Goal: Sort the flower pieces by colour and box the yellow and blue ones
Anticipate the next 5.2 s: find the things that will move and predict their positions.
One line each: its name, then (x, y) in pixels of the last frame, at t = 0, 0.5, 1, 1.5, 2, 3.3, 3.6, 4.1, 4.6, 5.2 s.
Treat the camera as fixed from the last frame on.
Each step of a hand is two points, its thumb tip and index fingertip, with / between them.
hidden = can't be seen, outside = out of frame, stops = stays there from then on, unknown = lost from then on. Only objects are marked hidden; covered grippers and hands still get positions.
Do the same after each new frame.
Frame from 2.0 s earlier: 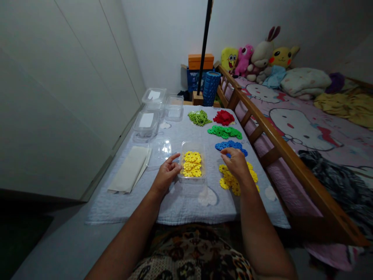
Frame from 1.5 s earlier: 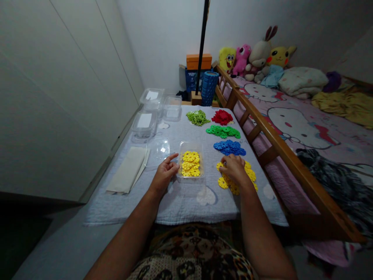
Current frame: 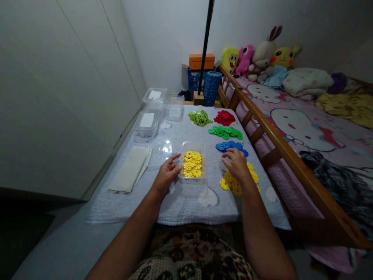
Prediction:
yellow flower piece: hidden (230, 174) (220, 164) (195, 157) hidden hidden hidden hidden hidden hidden
yellow flower piece: hidden hidden hidden hidden hidden (206, 163) (192, 158) hidden hidden hidden
right hand: (224, 159)/(221, 158) (229, 174)/(228, 172) (222, 163)/(223, 165) (196, 156)/(194, 157) (209, 153)/(206, 151) (209, 161)/(211, 163) (194, 159)/(192, 159) (202, 157)/(199, 155) (240, 171)/(240, 166) (230, 168)/(230, 169)

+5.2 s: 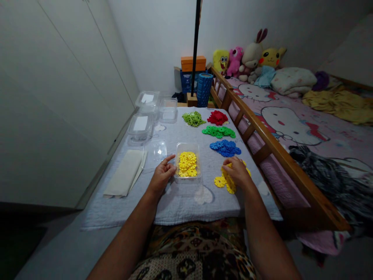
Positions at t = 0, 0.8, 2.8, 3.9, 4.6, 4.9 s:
yellow flower piece: (224, 169) (189, 163) hidden hidden hidden hidden
right hand: (224, 166)/(224, 167) (192, 165)/(188, 165) (233, 166)/(231, 164) (202, 160)/(197, 158) unknown

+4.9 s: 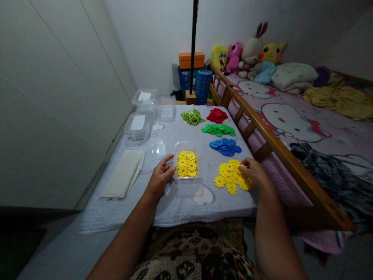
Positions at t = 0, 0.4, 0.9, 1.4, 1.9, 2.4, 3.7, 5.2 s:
yellow flower piece: (239, 165) (228, 158) (187, 168) hidden hidden hidden hidden hidden
yellow flower piece: hidden hidden hidden hidden hidden hidden (232, 163) (188, 156)

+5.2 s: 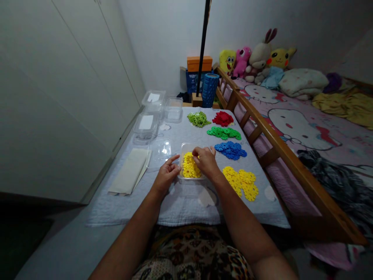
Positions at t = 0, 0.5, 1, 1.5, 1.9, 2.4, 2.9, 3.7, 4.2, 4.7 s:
pile of yellow flower pieces: (241, 182) (241, 182) (236, 182) (230, 182) stops
yellow flower piece: hidden hidden hidden hidden (238, 170) (239, 165) (239, 159) (196, 159) hidden hidden
right hand: (195, 157)/(192, 157) (231, 160)/(232, 158) (238, 173)/(241, 168) (234, 168)/(234, 162) (237, 171)/(237, 167) (240, 167)/(240, 169) (240, 161)/(238, 164) (203, 163)/(200, 163) (238, 170)/(238, 165) (238, 168)/(238, 169)

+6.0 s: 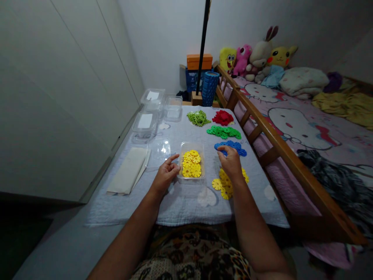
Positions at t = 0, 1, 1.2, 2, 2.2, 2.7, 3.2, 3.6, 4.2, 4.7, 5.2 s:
yellow flower piece: hidden (226, 166) (221, 159) hidden hidden hidden hidden hidden hidden hidden hidden
yellow flower piece: hidden hidden hidden hidden hidden (239, 170) (219, 161) (194, 155) hidden hidden hidden
right hand: (220, 152)/(217, 150) (228, 163)/(230, 164) (222, 158)/(225, 160) (202, 159)/(199, 159) (223, 159)/(220, 157) (240, 174)/(240, 171) (222, 160)/(221, 159) (197, 154)/(194, 154) (207, 151)/(204, 150) (241, 170)/(241, 168) (238, 169)/(237, 168)

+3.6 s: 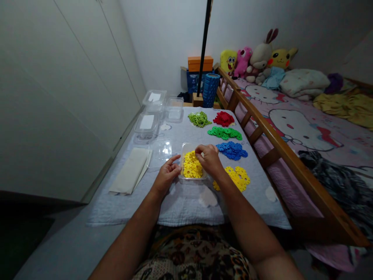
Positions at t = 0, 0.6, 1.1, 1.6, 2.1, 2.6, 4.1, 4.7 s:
yellow flower piece: hidden hidden (239, 171) (238, 170) (218, 161) (189, 165) hidden hidden
yellow flower piece: hidden hidden hidden hidden hidden hidden (226, 157) (196, 167)
right hand: (198, 155)/(195, 155) (208, 151)/(205, 151) (242, 171)/(242, 169) (239, 170)/(238, 169) (219, 159)/(219, 159) (191, 167)/(187, 165) (228, 158)/(229, 159) (198, 168)/(194, 170)

